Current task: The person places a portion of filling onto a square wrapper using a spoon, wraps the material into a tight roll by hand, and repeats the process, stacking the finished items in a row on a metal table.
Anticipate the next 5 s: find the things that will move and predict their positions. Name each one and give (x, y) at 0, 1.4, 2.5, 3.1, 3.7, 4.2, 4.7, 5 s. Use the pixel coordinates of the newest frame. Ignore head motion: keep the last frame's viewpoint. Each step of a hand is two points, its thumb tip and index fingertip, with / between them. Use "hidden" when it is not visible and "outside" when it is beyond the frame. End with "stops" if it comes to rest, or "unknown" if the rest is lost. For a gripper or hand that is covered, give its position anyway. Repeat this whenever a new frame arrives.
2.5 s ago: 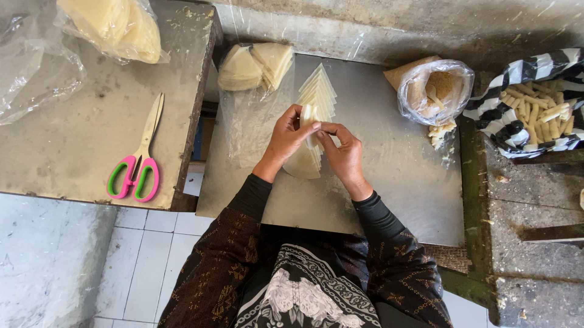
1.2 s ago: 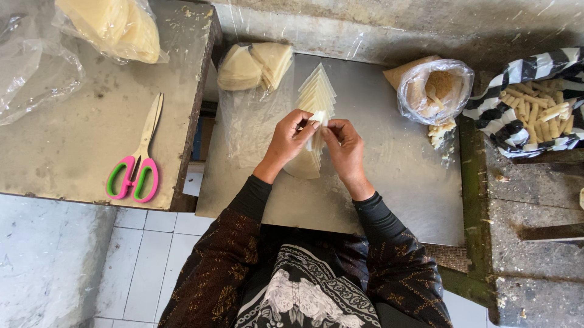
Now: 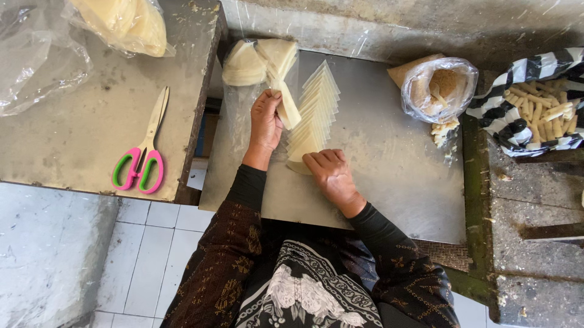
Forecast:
bunch of pale wrappers: (287, 108) (292, 107) (318, 119) stops
left hand: (278, 94)/(280, 96) (285, 97)/(286, 95) (320, 116)/(317, 119) (321, 120)/(321, 119) (318, 117)/(318, 117) (318, 117)/(318, 118) (320, 119)/(319, 117) (325, 125)/(322, 114)
right hand: (314, 167)/(307, 156) (306, 175)/(302, 167) (329, 125)/(331, 122) (330, 126)/(330, 123) (333, 126)/(330, 123) (326, 132)/(326, 130) (329, 128)/(330, 127) (335, 125)/(334, 124)

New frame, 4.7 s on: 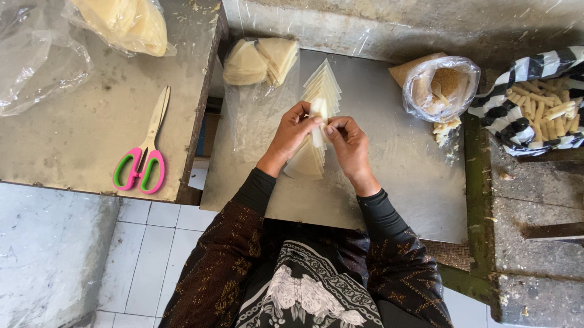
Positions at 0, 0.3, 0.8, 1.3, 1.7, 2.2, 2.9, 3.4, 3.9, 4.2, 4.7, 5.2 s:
bunch of pale wrappers: (318, 122) (321, 121) (320, 123) (292, 103) (292, 103) (294, 102) (295, 102) (295, 102) (297, 102) (302, 103) (310, 128) (300, 180)
thin triangular wrapper: hidden hidden (336, 117) (306, 156) (304, 157) (304, 156) (304, 156) (303, 157) (303, 159) (301, 167) (301, 167) hidden
left hand: (319, 119)/(318, 118) (324, 125)/(322, 114) (323, 124)/(320, 118) (290, 98)/(284, 95) (289, 98)/(284, 95) (292, 97)/(287, 96) (293, 98)/(288, 96) (294, 98)/(288, 96) (295, 99)/(290, 96) (301, 100)/(298, 99) (311, 127)/(310, 125) (300, 174)/(298, 169)
right hand: (329, 128)/(329, 127) (335, 125)/(334, 125) (337, 123)/(335, 115) (317, 155)/(313, 149) (310, 174)/(302, 164) (316, 161)/(316, 154) (310, 172)/(304, 162) (308, 175)/(302, 165) (304, 177)/(300, 170) (313, 156)/(317, 146) (308, 144)/(322, 122) (311, 178)/(312, 166)

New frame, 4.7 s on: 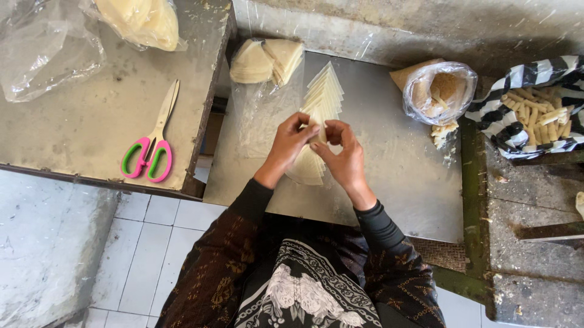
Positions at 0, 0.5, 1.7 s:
bunch of pale wrappers: (316, 128) (303, 179) (271, 187)
left hand: (317, 127)/(316, 125) (304, 172)/(302, 168) (265, 183)/(264, 180)
right hand: (314, 143)/(328, 123) (315, 177)/(316, 166) (303, 183)/(296, 172)

